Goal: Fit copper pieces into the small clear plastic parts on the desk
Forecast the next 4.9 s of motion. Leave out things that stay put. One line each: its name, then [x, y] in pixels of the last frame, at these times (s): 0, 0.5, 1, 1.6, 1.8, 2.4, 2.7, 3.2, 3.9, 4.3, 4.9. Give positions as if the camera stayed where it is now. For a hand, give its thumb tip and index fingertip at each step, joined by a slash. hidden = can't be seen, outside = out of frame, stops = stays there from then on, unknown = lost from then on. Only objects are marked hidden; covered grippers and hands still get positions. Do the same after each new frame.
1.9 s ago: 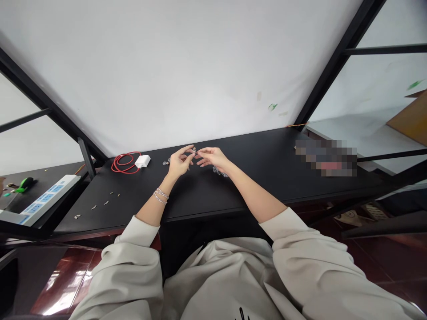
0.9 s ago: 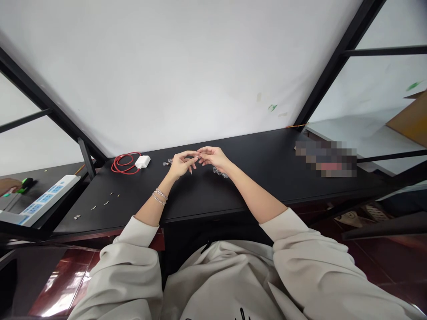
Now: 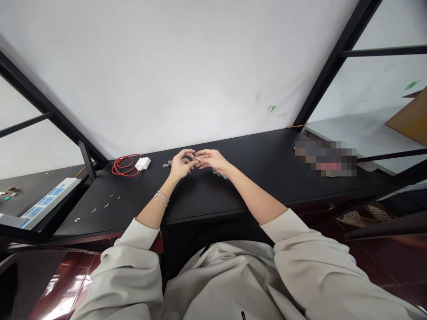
small clear plastic part: [195, 156] [196, 155] [198, 157] [198, 156] [196, 153] [186, 150] [186, 150] [191, 152] [192, 152] [195, 155] [197, 158]
left hand: [200, 161]/[194, 152] [198, 157]/[196, 154] [199, 160]/[198, 155] [199, 159]/[197, 156] [196, 153]/[195, 155] [185, 151]/[190, 156] [186, 152]/[191, 155] [194, 155]/[189, 154] [192, 152]/[193, 153] [196, 155]/[196, 155] [198, 164]/[197, 158]
right hand: [195, 159]/[195, 156] [197, 157]/[197, 155] [196, 155]/[199, 160] [197, 151]/[199, 160] [197, 154]/[199, 159] [198, 157]/[199, 161] [197, 158]/[199, 161] [197, 159]/[198, 161] [197, 160]/[198, 162] [196, 159]/[197, 158] [201, 156]/[201, 156]

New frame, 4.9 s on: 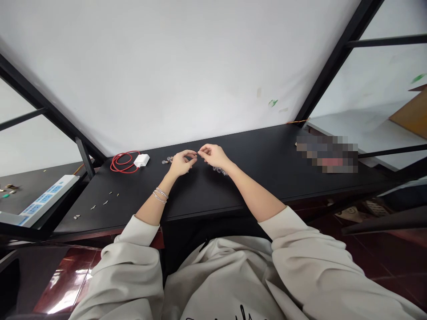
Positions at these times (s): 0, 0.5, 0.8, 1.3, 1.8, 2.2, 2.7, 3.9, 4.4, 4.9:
small clear plastic part: [197, 155] [182, 160] hidden hidden hidden hidden hidden hidden hidden hidden
small clear plastic part: hidden hidden hidden hidden [206, 165] [206, 165] [204, 165] [202, 157] stops
left hand: [198, 161]/[196, 155] [184, 162]/[186, 158] [184, 163]/[185, 159] [178, 158]/[180, 153] [182, 158]/[184, 155] [204, 168]/[204, 162] [202, 168]/[204, 165] [204, 160]/[200, 159] [203, 157]/[200, 158] [198, 152]/[200, 161]
right hand: [200, 152]/[201, 153] [210, 159]/[214, 160] [210, 159]/[213, 160] [210, 159]/[213, 160] [208, 157]/[210, 159] [207, 160]/[207, 160] [207, 166]/[204, 163] [202, 154]/[198, 156] stops

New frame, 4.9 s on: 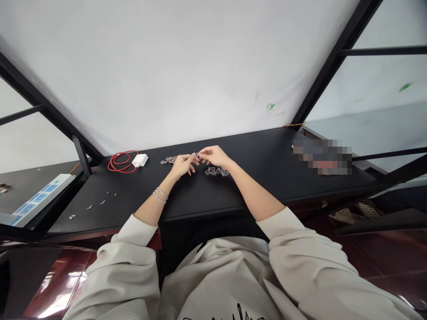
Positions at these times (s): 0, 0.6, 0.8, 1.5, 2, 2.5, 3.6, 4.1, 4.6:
small clear plastic part: [197, 156] [199, 159] [199, 159] [201, 152] [198, 160] [199, 160] [187, 154] [175, 152] hidden
left hand: [197, 153]/[198, 161] [179, 163]/[178, 162] [180, 166]/[180, 164] [193, 158]/[192, 158] [199, 160]/[195, 160] [199, 161]/[194, 160] [192, 155]/[189, 152] [180, 150]/[176, 147] [182, 151]/[177, 148]
right hand: [198, 156]/[197, 156] [201, 158]/[203, 161] [200, 159]/[204, 160] [199, 153]/[200, 153] [196, 163]/[197, 157] [196, 164]/[197, 157] [198, 156]/[199, 152] [199, 155]/[200, 151] [182, 163]/[184, 166]

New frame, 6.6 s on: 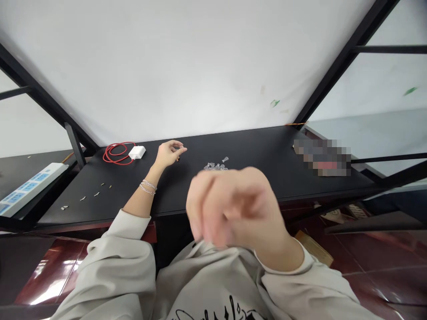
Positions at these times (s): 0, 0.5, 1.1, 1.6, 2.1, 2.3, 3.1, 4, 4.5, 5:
small clear plastic part: [225, 159] [225, 159] [225, 159] [225, 159] [225, 159] [225, 159] [225, 159] [225, 159] [212, 152] [204, 147]
small copper piece: hidden hidden hidden hidden hidden hidden hidden [177, 155] [193, 147] [198, 145]
left hand: [186, 149]/[182, 147] [187, 150]/[184, 150] [173, 159]/[172, 153] [174, 156]/[172, 153] [175, 153]/[174, 152] [178, 154]/[179, 153] [178, 154]/[179, 154] [174, 157]/[179, 155] [190, 148]/[193, 146] [197, 147]/[198, 146]
right hand: [206, 242]/[200, 250] [224, 161]/[223, 156] [222, 155]/[224, 155] [222, 155]/[224, 155] [222, 155]/[224, 155] [222, 155]/[224, 155] [222, 154]/[224, 155] [222, 155]/[224, 155] [213, 152]/[215, 151] [205, 147]/[204, 146]

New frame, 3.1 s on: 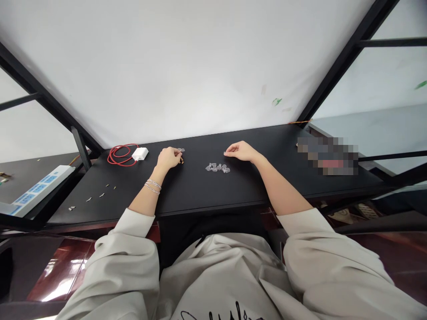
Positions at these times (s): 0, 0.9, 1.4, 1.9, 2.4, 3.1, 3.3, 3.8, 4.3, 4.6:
small clear plastic part: [225, 154] [225, 154] [214, 153] [206, 147] [203, 148] stops
small copper piece: hidden [179, 156] [195, 148] [200, 146] [202, 148] hidden hidden hidden hidden [203, 143]
left hand: [180, 155]/[181, 155] [177, 158]/[181, 156] [192, 149]/[194, 147] [199, 148]/[200, 147] [202, 149]/[203, 149] [206, 150]/[205, 148] [206, 148]/[206, 147] [208, 148]/[207, 147] [206, 144]/[207, 144] [204, 142]/[205, 144]
right hand: [224, 155]/[226, 155] [224, 155]/[226, 155] [215, 152]/[217, 152] [207, 148]/[206, 146] [204, 149]/[204, 148] [205, 149]/[203, 147] [204, 148]/[202, 146] [202, 149]/[200, 147] [202, 148]/[201, 147] [204, 145]/[203, 145]

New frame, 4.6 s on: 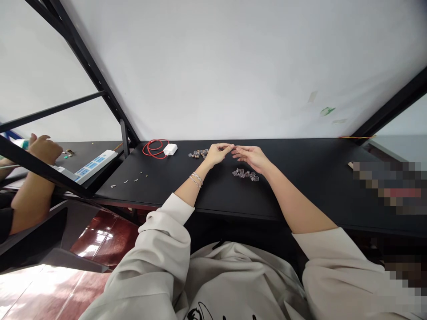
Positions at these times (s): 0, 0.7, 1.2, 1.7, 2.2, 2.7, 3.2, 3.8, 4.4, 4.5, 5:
small clear plastic part: [236, 148] [242, 140] [246, 137] [245, 138] [236, 146] [234, 148] [234, 145] [232, 143] [236, 146] stops
right hand: [234, 148]/[233, 148] [246, 139]/[241, 140] [252, 134]/[245, 138] [253, 132]/[244, 138] [244, 138]/[233, 147] [235, 148]/[231, 152] [233, 148]/[233, 147] [238, 141]/[236, 147] [238, 142]/[235, 148] [238, 141]/[235, 147] [232, 148]/[234, 148]

